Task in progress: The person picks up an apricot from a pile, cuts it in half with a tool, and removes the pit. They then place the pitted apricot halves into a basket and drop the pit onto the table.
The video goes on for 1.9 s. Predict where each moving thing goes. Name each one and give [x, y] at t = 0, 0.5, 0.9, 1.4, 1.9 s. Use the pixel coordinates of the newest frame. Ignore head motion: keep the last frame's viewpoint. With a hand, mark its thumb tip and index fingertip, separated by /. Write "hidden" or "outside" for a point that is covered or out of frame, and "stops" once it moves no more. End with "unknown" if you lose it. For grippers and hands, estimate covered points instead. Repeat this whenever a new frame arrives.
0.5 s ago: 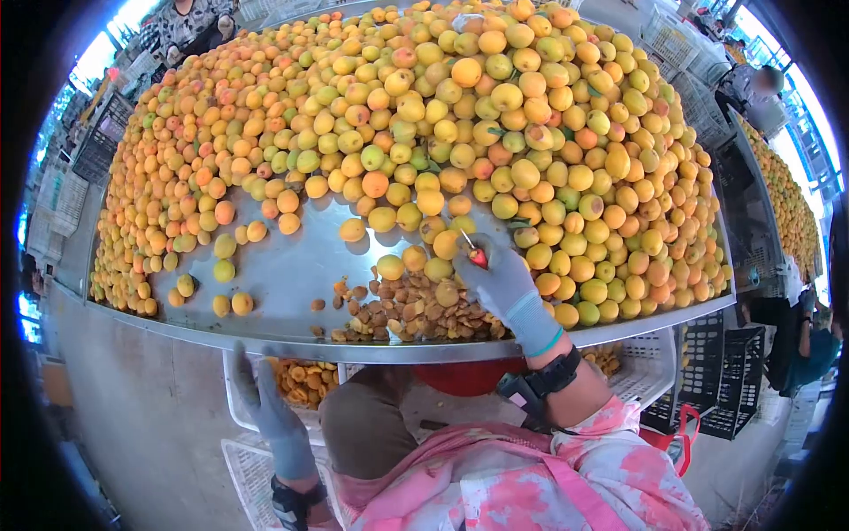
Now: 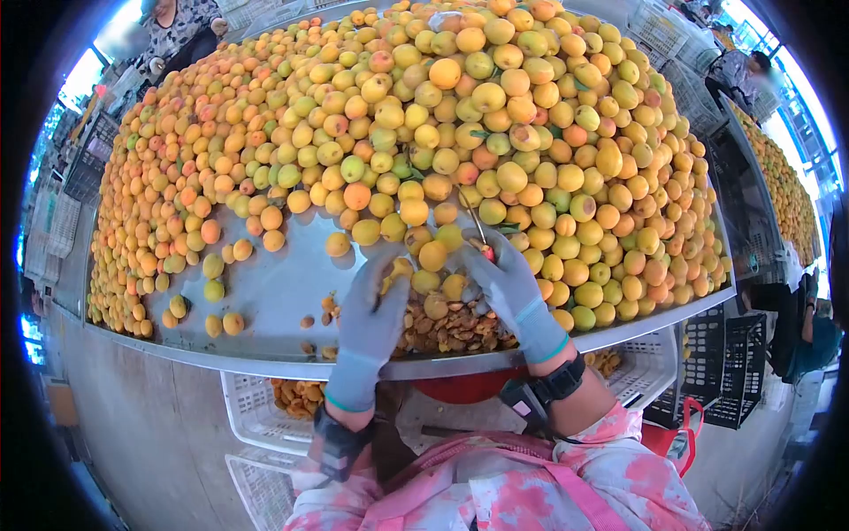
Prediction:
curved knife with red handle: [483, 242] [511, 250] [502, 250] [461, 271] [457, 279]
yellow-orange apricot: [398, 271] [443, 251] [431, 257] stops
left hand: [400, 280]/[389, 248] [454, 265]/[439, 230] [416, 263]/[434, 231] [407, 256]/[443, 226] [405, 260]/[439, 228]
right hand: [464, 250]/[466, 237] [496, 244]/[487, 233] [491, 263]/[486, 259] [456, 296]/[450, 285] [454, 305]/[451, 282]

